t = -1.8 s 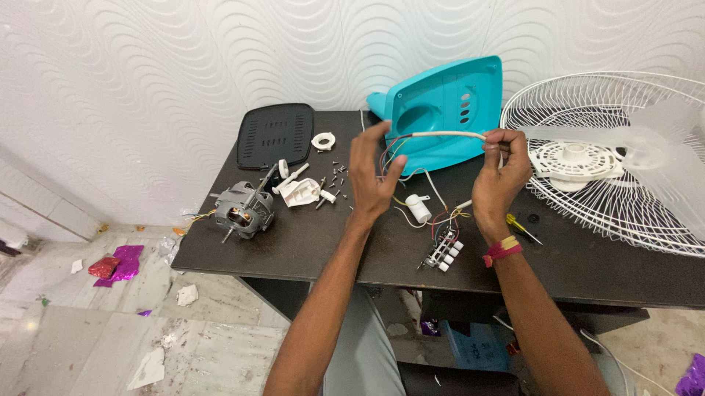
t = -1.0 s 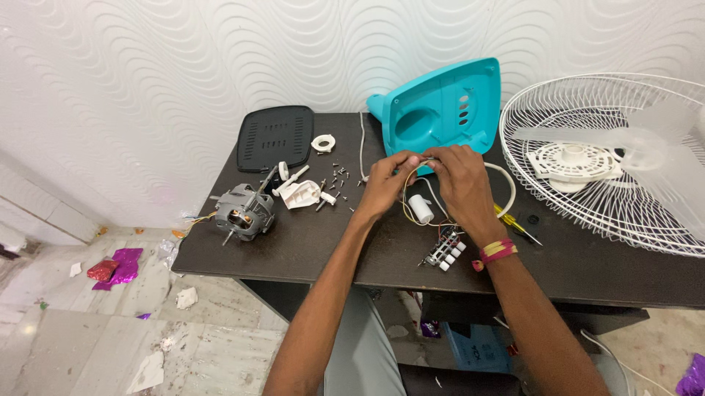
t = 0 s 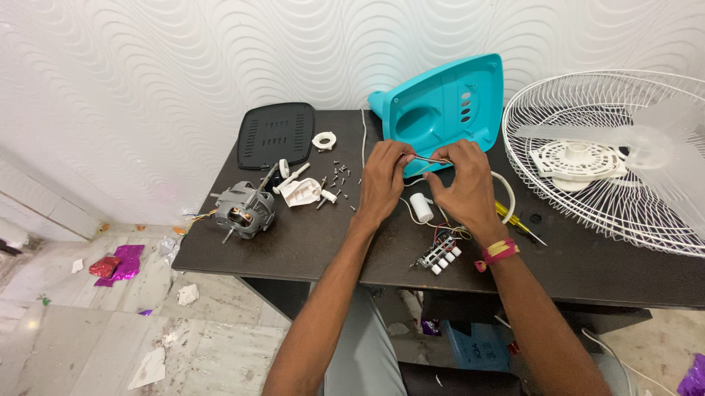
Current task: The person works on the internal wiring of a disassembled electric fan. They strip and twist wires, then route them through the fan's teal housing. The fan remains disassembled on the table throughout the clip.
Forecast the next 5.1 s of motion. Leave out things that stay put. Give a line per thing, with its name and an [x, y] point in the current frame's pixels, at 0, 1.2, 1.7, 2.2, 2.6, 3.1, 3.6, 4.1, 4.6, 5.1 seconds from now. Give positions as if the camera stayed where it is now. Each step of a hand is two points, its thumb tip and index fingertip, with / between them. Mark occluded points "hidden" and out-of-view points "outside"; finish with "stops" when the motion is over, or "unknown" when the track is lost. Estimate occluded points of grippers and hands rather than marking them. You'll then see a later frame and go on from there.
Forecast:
white sleeved cable with coloured wires, switch and capacitor: [495, 175] [512, 185] [502, 181] [503, 180] [504, 181] [503, 178] [504, 180] [503, 180] [500, 179] [508, 182]
left hand: [412, 153]/[410, 152] [420, 163]/[416, 153] [411, 156]/[410, 146] [412, 148]/[408, 138] [402, 146]/[385, 133] [403, 149]/[394, 150] [398, 146]/[398, 137] [399, 145]/[401, 143] [406, 152]/[405, 153] [405, 155]/[409, 154]
right hand: [428, 175]/[437, 160] [440, 153]/[447, 149] [441, 156]/[438, 153] [441, 156]/[437, 152] [437, 159]/[433, 153] [443, 161]/[431, 152] [445, 160]/[436, 155] [435, 167]/[433, 157] [421, 176]/[418, 157] [427, 170]/[428, 163]

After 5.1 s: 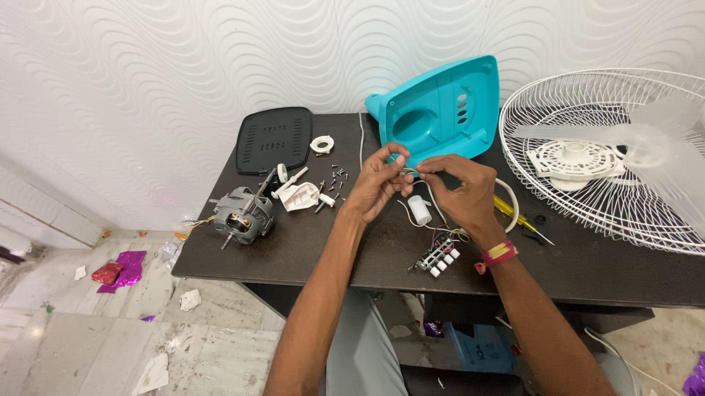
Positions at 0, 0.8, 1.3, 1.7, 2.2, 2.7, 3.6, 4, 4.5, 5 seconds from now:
left hand: [400, 158]/[404, 156] [405, 160]/[403, 161] [414, 166]/[413, 164] [410, 165]/[409, 162] [410, 164]/[406, 159] [410, 163]/[409, 152] [415, 174]/[414, 160] [412, 171]/[411, 161] stops

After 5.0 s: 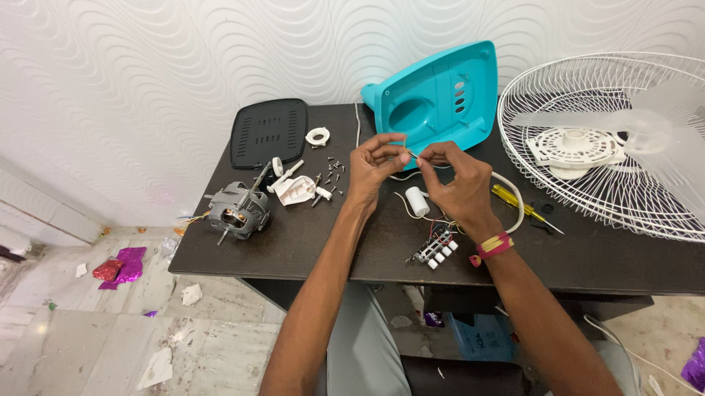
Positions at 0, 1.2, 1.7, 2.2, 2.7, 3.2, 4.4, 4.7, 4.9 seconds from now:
left hand: [408, 158]/[403, 140] [387, 144]/[389, 143] [369, 141]/[372, 145] [396, 148]/[398, 151] [402, 149]/[405, 153] [402, 149]/[404, 150] [400, 159]/[405, 161] [399, 149]/[400, 147] [413, 159]/[412, 153]
right hand: [419, 161]/[427, 153] [420, 167]/[428, 156] [426, 157]/[423, 152] [408, 178]/[410, 153] [416, 167]/[421, 153] [416, 160]/[423, 156] [413, 170]/[414, 160] [413, 166]/[420, 161] [415, 163]/[421, 160]

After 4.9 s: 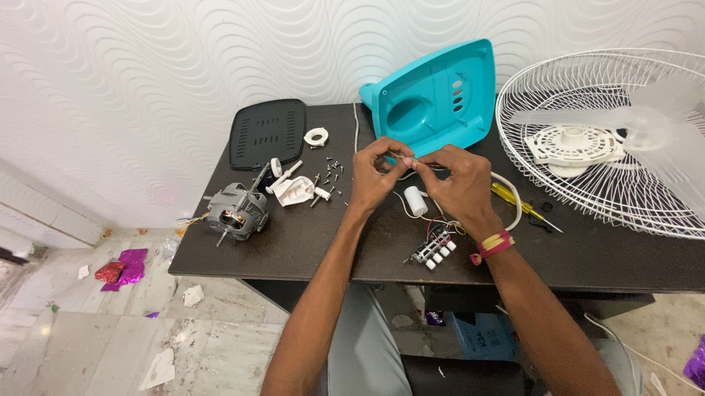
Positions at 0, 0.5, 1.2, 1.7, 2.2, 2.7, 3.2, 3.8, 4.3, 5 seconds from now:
teal plastic fan base housing: [433, 100] [433, 100] [433, 100] [433, 100] [433, 100] [431, 101] [434, 101] [458, 93] [467, 98] [467, 90]
white sleeved cable with coloured wires, switch and capacitor: [497, 177] [497, 174] [496, 174] [453, 152] [460, 138] [506, 117] [470, 146] [453, 127] [456, 116] [462, 114]
left hand: [411, 158]/[410, 153] [410, 158]/[409, 153] [410, 158]/[408, 155] [388, 141]/[388, 141] [364, 131]/[356, 130] [388, 147]/[362, 124] [389, 137]/[378, 126] [396, 139]/[394, 130] [401, 144]/[398, 134] [401, 142]/[400, 133]
right hand: [413, 162]/[419, 160] [413, 163]/[421, 156] [414, 166]/[419, 158] [430, 156]/[441, 144] [466, 141]/[462, 137] [518, 124]/[517, 119] [463, 147]/[460, 140] [467, 135]/[463, 128] [465, 128]/[462, 122] [469, 128]/[466, 123]

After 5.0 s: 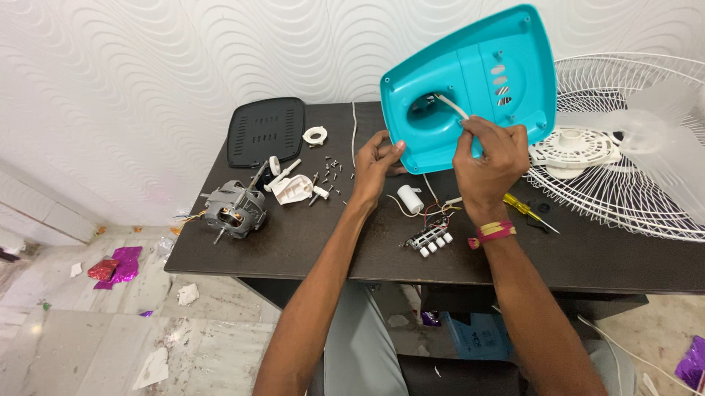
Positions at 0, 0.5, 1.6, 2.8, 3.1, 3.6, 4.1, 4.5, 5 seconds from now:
teal plastic fan base housing: [468, 91] [481, 102] [482, 99] [475, 85] [449, 96] [490, 95] [477, 102] [470, 102] [466, 112]
white sleeved cable with coloured wires, switch and capacitor: [463, 114] [450, 125] [467, 129] [449, 204] [456, 195] [492, 180] [505, 178] [502, 178] [485, 188]
left hand: [402, 142]/[400, 133] [410, 147]/[408, 137] [414, 148]/[412, 136] [435, 175]/[435, 142] [427, 166]/[433, 141] [365, 136]/[355, 124] [388, 136]/[371, 117] [383, 139]/[372, 127] [371, 138]/[361, 130]
right hand: [469, 129]/[466, 123] [460, 136]/[453, 130] [465, 131]/[459, 126] [419, 157]/[439, 134] [451, 130]/[465, 124] [511, 109]/[519, 98] [522, 119]/[517, 106] [510, 121]/[509, 109] [477, 143]/[482, 125]

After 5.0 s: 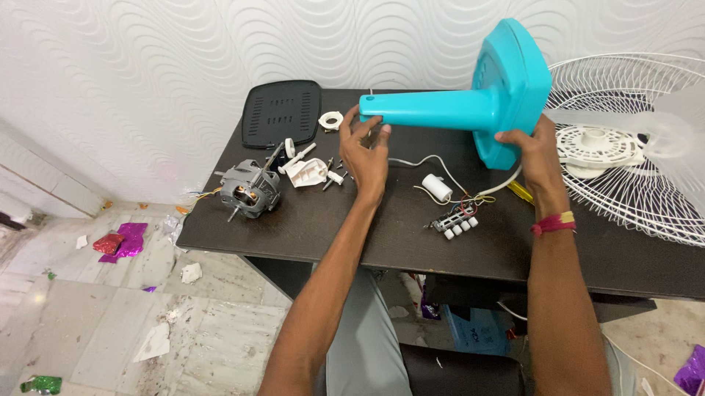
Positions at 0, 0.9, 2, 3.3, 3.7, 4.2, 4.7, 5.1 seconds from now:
teal plastic fan base housing: [493, 103] [479, 117] [464, 108] [467, 113] [468, 113] [464, 103] [455, 106] [458, 114]
white sleeved cable with coloured wires, switch and capacitor: [504, 184] [498, 192] [466, 142] [453, 184] [450, 192] [439, 177] [436, 145] [444, 143]
left hand: [392, 126]/[383, 118] [388, 141]/[384, 137] [449, 158]/[419, 106] [450, 177]/[456, 125] [446, 176]/[456, 127] [435, 164]/[433, 115] [392, 144]/[384, 108] [392, 117]/[383, 99]
right hand: [501, 137]/[506, 120] [473, 153]/[477, 136] [472, 144]/[460, 132] [453, 130]/[458, 138] [457, 126]/[476, 118] [439, 131]/[437, 128] [429, 149]/[441, 143] [444, 144]/[447, 124]

